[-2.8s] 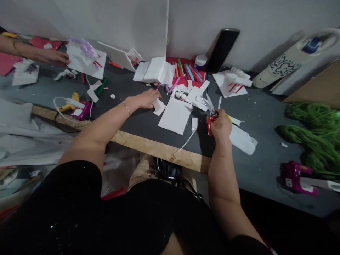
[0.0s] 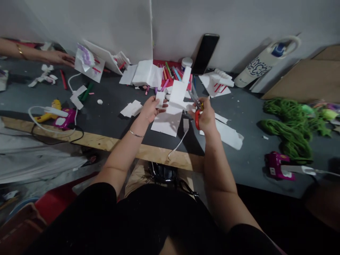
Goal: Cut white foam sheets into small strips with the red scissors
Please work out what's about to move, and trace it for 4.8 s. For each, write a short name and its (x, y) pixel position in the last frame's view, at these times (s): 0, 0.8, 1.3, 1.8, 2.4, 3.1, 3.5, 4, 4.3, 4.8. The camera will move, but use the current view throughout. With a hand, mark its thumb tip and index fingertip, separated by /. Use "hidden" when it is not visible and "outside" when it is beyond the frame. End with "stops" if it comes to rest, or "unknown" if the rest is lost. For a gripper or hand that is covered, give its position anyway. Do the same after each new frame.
red and yellow scissors: hidden (212, 102) (207, 104) (213, 107) (207, 108) (201, 106) (201, 104) (199, 106) stops
notched white foam sheet: hidden (181, 117) (181, 116) (184, 114) (173, 104) (187, 111) (181, 97) (182, 98) (180, 98) (176, 97)
small white foam strip: (160, 99) (173, 108) (173, 108) (177, 107) (163, 101) (179, 118) (173, 101) (176, 103) (174, 103) (171, 102)
left hand: (160, 99)/(160, 99) (180, 114)/(177, 111) (183, 116)/(179, 112) (185, 114)/(180, 110) (170, 102)/(164, 100) (179, 119)/(174, 119) (179, 104)/(175, 97) (180, 107)/(177, 104) (181, 106)/(175, 107) (180, 104)/(173, 106)

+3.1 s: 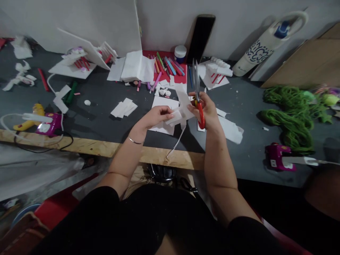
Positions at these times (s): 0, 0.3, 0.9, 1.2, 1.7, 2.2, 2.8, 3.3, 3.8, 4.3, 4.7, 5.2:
notched white foam sheet: (183, 108) (175, 92) (176, 94) (175, 93) (171, 93) (173, 94) (178, 96) (183, 95) (182, 94) (183, 95) (183, 95) (180, 96)
small white foam strip: (175, 115) (167, 97) (170, 99) (169, 99) (165, 99) (167, 101) (171, 104) (175, 103) hidden hidden hidden hidden
left hand: (175, 117)/(170, 117) (174, 100)/(170, 92) (175, 103)/(171, 100) (176, 102)/(170, 104) (174, 100)/(167, 103) (177, 104)/(172, 105) (180, 112)/(174, 107) (181, 109)/(176, 109) (176, 105)/(175, 107) (171, 103)/(176, 106) (176, 105)/(175, 108) (172, 105)/(172, 109)
right hand: (185, 105)/(189, 96) (181, 102)/(189, 94) (177, 103)/(185, 97) (179, 102)/(187, 98) (177, 103)/(184, 98) (176, 105)/(186, 97) (180, 105)/(190, 98) (187, 101)/(197, 99) (185, 102)/(195, 98) (187, 101)/(198, 98) (186, 101)/(196, 98) (189, 100)/(197, 97)

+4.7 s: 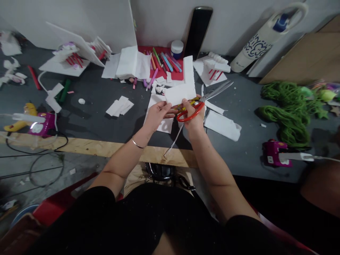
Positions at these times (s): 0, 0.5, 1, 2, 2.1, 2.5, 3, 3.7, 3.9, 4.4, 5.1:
red and yellow scissors: (198, 103) (199, 102) (197, 103) (196, 106) (195, 106) (194, 103) (180, 113) (175, 114) stops
notched white foam sheet: (180, 92) (176, 94) (175, 94) (178, 94) (177, 95) (172, 92) (153, 80) (158, 84) stops
small white foam strip: hidden hidden hidden (173, 99) (171, 100) (165, 98) (150, 89) (154, 91) stops
left hand: (173, 103)/(172, 106) (169, 103)/(168, 107) (168, 102)/(169, 106) (173, 105)/(171, 106) (172, 105)/(171, 107) (168, 101)/(165, 105) (150, 93)/(150, 91) (155, 95)/(155, 91) (156, 96)/(155, 91) (157, 96)/(156, 95) (156, 93)/(156, 93)
right hand: (183, 99)/(193, 95) (186, 98)/(194, 94) (180, 102)/(191, 93) (182, 102)/(191, 99) (180, 103)/(190, 100) (182, 100)/(188, 99) (170, 111)/(172, 112) (164, 113)/(167, 119) (163, 113)/(168, 118) stops

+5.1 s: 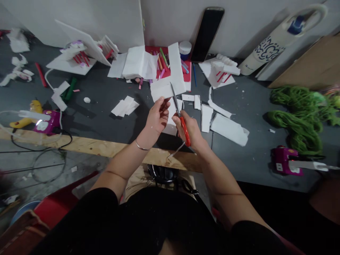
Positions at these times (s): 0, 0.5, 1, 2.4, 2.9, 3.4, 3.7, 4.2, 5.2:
red and yellow scissors: (180, 116) (180, 117) (192, 125) (206, 103) (206, 107) (211, 103) (213, 103) (222, 102) (186, 118)
notched white foam sheet: (166, 86) (164, 87) (159, 84) (185, 114) (172, 95) (175, 96) (177, 98) (170, 93) (169, 92)
long white foam strip: hidden hidden hidden hidden hidden (198, 91) (198, 92) (216, 96) (217, 101)
small white foam strip: (161, 93) (161, 92) (155, 88) hidden hidden hidden hidden (165, 95) (164, 95)
left hand: (163, 94)/(163, 94) (162, 97)/(161, 99) (154, 91)/(152, 96) (182, 114)/(175, 117) (171, 97)/(164, 106) (174, 101)/(168, 109) (174, 102)/(170, 108) (168, 97)/(163, 103) (170, 95)/(165, 102)
right hand: (168, 115)/(174, 122) (169, 115)/(175, 123) (190, 119)/(183, 130) (193, 109)/(203, 100) (182, 106)/(195, 92) (188, 106)/(196, 91) (191, 106)/(199, 91) (211, 99)/(215, 91) (175, 119)/(181, 122)

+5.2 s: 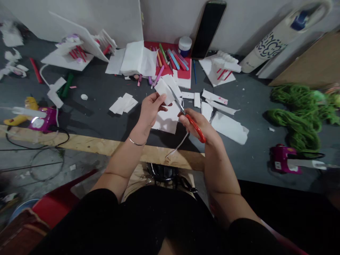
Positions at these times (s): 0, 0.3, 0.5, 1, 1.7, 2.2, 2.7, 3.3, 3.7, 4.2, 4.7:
red and yellow scissors: (185, 115) (184, 115) (184, 115) (184, 115) (184, 112) (200, 103) (196, 104) (205, 104) stops
notched white foam sheet: (168, 89) (167, 89) (167, 90) (168, 91) (171, 96) (176, 100) (175, 102) (108, 88) (117, 97) hidden hidden
small white foam strip: (164, 92) (163, 92) (163, 92) (165, 94) hidden hidden hidden hidden hidden (105, 93) hidden
left hand: (169, 92)/(164, 100) (168, 91)/(163, 100) (167, 91)/(164, 98) (170, 93)/(163, 102) (175, 98)/(168, 104) (181, 104)/(173, 107) (180, 102)/(176, 103) (118, 95)/(114, 92) (119, 100)/(118, 97) (107, 95)/(100, 88) (119, 105)/(114, 97)
right hand: (174, 117)/(180, 120) (172, 116)/(180, 120) (172, 115)/(180, 120) (172, 114)/(179, 119) (172, 113)/(179, 116) (182, 107)/(187, 99) (179, 110)/(184, 102) (195, 99)/(195, 99) stops

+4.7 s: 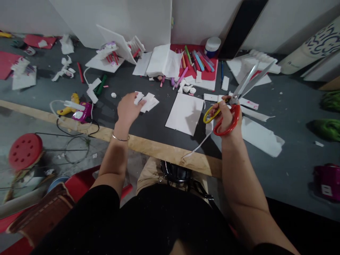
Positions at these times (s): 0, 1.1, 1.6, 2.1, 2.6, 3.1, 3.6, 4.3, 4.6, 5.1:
red and yellow scissors: (230, 104) (230, 104) (231, 104) (231, 103) (231, 103) (230, 103) (231, 103) (230, 104) (242, 102) (301, 98)
bunch of small white foam strips: (148, 102) (148, 102) (148, 102) (149, 101) (149, 103) (139, 94) (141, 93) (134, 95) (139, 95) (139, 95)
small white foam strip: (152, 104) (152, 104) (152, 104) (152, 104) (152, 104) (152, 104) (152, 104) (152, 101) (144, 98) (145, 99)
left hand: (141, 102)/(137, 94) (140, 96)/(133, 88) (141, 100)/(134, 89) (147, 101)/(146, 93) (148, 103)/(146, 94) (142, 98)/(138, 87) (141, 99)/(138, 88) (149, 106)/(147, 94) (143, 102)/(139, 90) (197, 99)/(198, 98)
right hand: (220, 101)/(221, 101) (219, 100)/(221, 101) (219, 101)/(221, 100) (218, 101)/(221, 100) (217, 101)/(221, 101) (218, 101)/(221, 101) (218, 101)/(221, 101) (217, 101)/(222, 100) (232, 96)/(233, 98) (303, 86)/(289, 93)

